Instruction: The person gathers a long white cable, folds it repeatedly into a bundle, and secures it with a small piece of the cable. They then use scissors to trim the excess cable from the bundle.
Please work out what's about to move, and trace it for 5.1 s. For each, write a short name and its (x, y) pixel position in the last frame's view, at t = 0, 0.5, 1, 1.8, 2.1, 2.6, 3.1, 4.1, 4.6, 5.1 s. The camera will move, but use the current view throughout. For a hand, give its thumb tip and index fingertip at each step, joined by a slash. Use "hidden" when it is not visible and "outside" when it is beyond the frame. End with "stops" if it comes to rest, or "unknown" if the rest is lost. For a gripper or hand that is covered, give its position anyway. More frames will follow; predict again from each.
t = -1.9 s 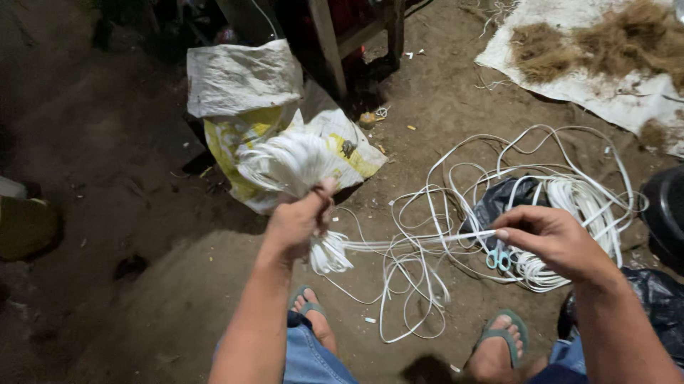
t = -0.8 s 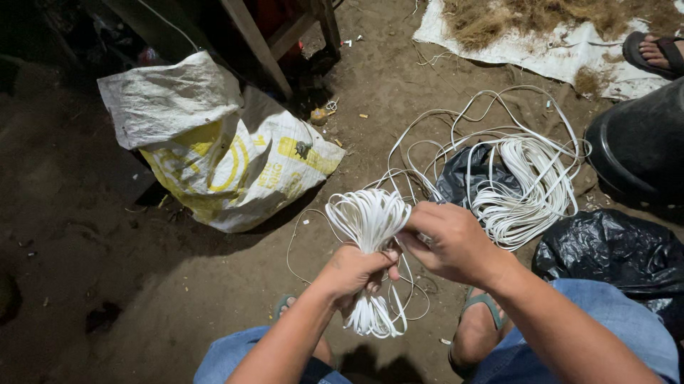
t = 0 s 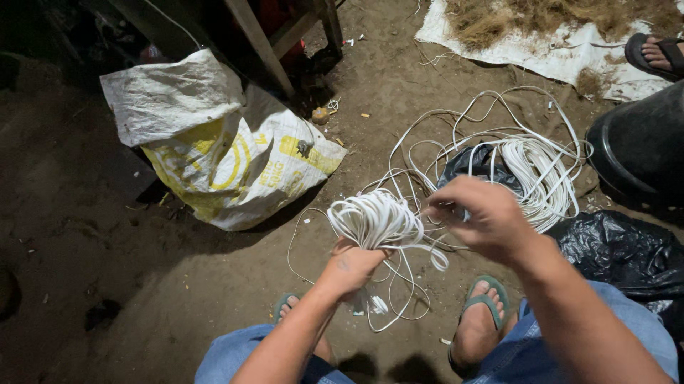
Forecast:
folded white cable bundle: (370, 241) (347, 235) (353, 236) (370, 239) (373, 242) (292, 220) (86, 249) (385, 258) (330, 228) (220, 217)
left hand: (392, 244)/(388, 247) (357, 210)/(350, 242) (373, 226)/(377, 238) (393, 250)/(398, 237) (392, 257)/(394, 255) (294, 193)/(310, 198) (50, 226)/(81, 223) (410, 276)/(412, 264) (350, 217)/(353, 226) (242, 191)/(245, 205)
right hand: (430, 213)/(434, 201) (421, 216)/(416, 206) (385, 254)/(384, 244) (418, 224)/(393, 196) (400, 252)/(386, 192) (379, 259)/(356, 235) (562, 178)/(558, 164) (390, 280)/(383, 208) (405, 237)/(365, 218) (426, 236)/(415, 231)

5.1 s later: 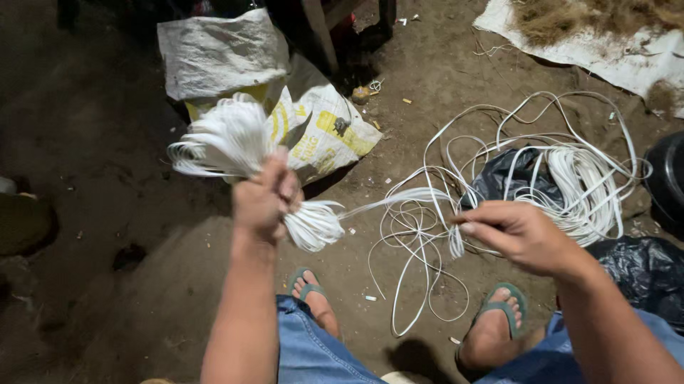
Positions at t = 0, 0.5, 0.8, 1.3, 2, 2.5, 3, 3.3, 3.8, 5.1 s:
folded white cable bundle: (262, 179) (389, 226) (382, 215) (393, 226) (407, 237) (385, 217) (396, 224) (397, 222) (404, 232) (127, 202)
left hand: (286, 157)/(287, 171) (408, 207)/(415, 230) (407, 217)/(402, 202) (411, 213)/(430, 216) (431, 231)/(435, 238) (403, 210)/(410, 222) (415, 210)/(425, 217) (423, 215)/(428, 221) (426, 233)/(425, 239) (78, 179)/(114, 202)
right hand: (469, 229)/(455, 223) (452, 233)/(439, 203) (493, 221)/(480, 217) (469, 224)/(479, 217) (452, 218)/(460, 207) (509, 198)/(509, 187) (441, 218)/(440, 213) (428, 235)/(433, 230) (452, 224)/(436, 189) (575, 195)/(570, 185)

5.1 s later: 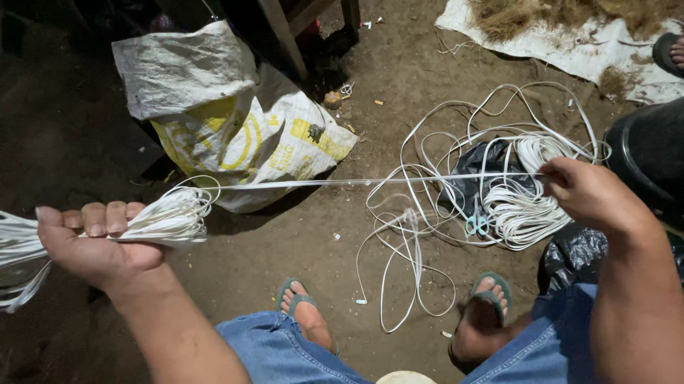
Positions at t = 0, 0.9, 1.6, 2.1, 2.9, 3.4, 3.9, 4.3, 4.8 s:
folded white cable bundle: (91, 233) (297, 208) (305, 205) (373, 236) (383, 237) (386, 237) (372, 229) (371, 222) (356, 217)
left hand: (36, 212)/(79, 234) (297, 182)/(304, 215) (326, 190)/(337, 190) (394, 223)/(410, 245) (405, 235)/(407, 238) (409, 241)/(402, 256) (384, 205)/(386, 232) (401, 221)/(400, 228) (369, 196)/(374, 233)
right hand: (543, 185)/(538, 176) (410, 263)/(410, 210) (436, 251)/(438, 249) (421, 223)/(422, 218) (424, 225)/(423, 217) (442, 213)/(437, 204) (432, 216)/(427, 210) (399, 245)/(397, 241) (391, 252)/(392, 249)

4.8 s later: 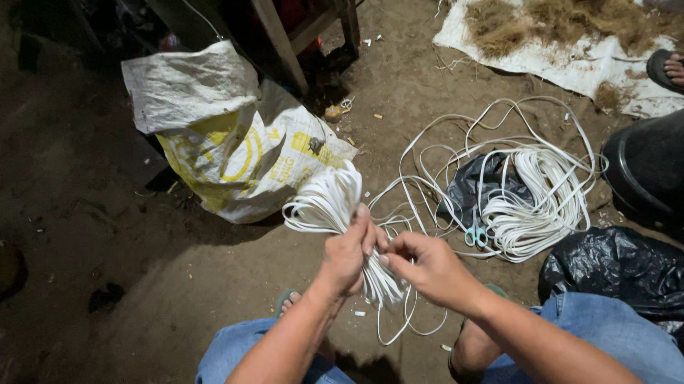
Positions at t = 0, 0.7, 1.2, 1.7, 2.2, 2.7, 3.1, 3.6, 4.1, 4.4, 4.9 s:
folded white cable bundle: (351, 226) (204, 199) (378, 246) (381, 253) (381, 248) (344, 223) (363, 232) (360, 227) (380, 243) (363, 229) (360, 233)
left hand: (363, 205)/(368, 242) (216, 178)/(225, 203) (402, 239)/(393, 256) (402, 245)/(400, 255) (401, 243)/(401, 254) (361, 212)/(360, 226) (378, 216)/(381, 237) (381, 220)/(383, 241) (404, 252)/(405, 258) (381, 229)/(384, 241) (381, 218)/(380, 246)
right hand: (385, 261)/(386, 258) (462, 233)/(455, 227) (409, 246)/(414, 233) (427, 220)/(430, 211) (434, 202)/(440, 194) (513, 202)/(507, 192) (401, 243)/(394, 228) (390, 256)/(390, 238) (427, 221)/(420, 221) (402, 255)/(397, 203) (374, 300)/(372, 284)

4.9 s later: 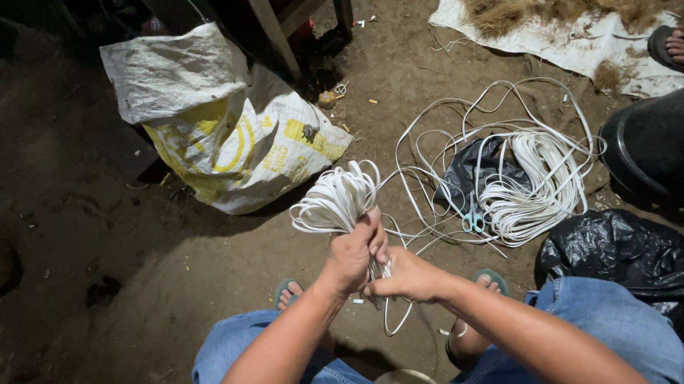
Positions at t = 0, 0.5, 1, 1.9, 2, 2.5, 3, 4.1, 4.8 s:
folded white cable bundle: (353, 226) (350, 219) (164, 200) (365, 235) (364, 238) (370, 249) (361, 237) (347, 234) (309, 211)
left hand: (373, 210)/(372, 239) (368, 211)/(376, 226) (180, 173)/(193, 200) (380, 241)/(391, 247) (383, 237)/(393, 242) (390, 244)/(400, 252) (381, 227)/(378, 248) (363, 228)/(369, 233) (317, 188)/(329, 212)
right hand: (368, 292)/(367, 277) (364, 289)/(364, 269) (437, 220)/(428, 213) (412, 217)/(407, 212) (413, 215)/(409, 209) (438, 206)/(433, 193) (466, 191)/(457, 180) (382, 245)/(365, 226) (379, 245)/(373, 239)

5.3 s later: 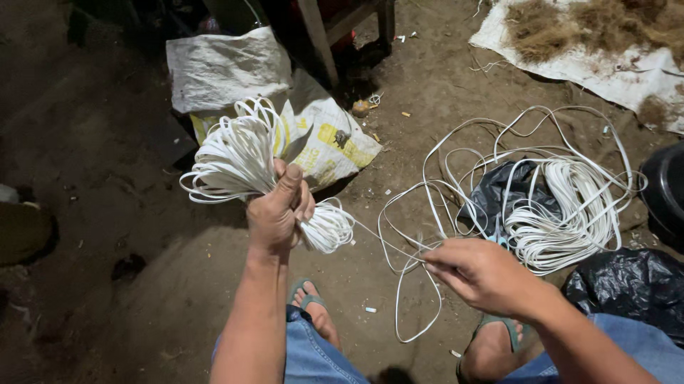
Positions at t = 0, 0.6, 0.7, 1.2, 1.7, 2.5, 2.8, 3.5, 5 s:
folded white cable bundle: (273, 188) (386, 236) (389, 238) (400, 246) (386, 238) (387, 231) (399, 233) (400, 238) (129, 205)
left hand: (289, 172)/(288, 178) (403, 230)/(417, 247) (407, 232)/(410, 257) (422, 255)/(417, 258) (405, 232)/(407, 241) (415, 228)/(413, 237) (429, 254)/(427, 234) (419, 251)/(420, 242) (105, 167)/(136, 200)
right hand: (434, 274)/(428, 264) (427, 250)/(426, 245) (427, 247)/(423, 240) (482, 219)/(476, 210) (450, 225)/(448, 217) (426, 236)/(425, 233) (428, 238)/(418, 228) (430, 267)/(430, 199) (600, 197)/(594, 174)

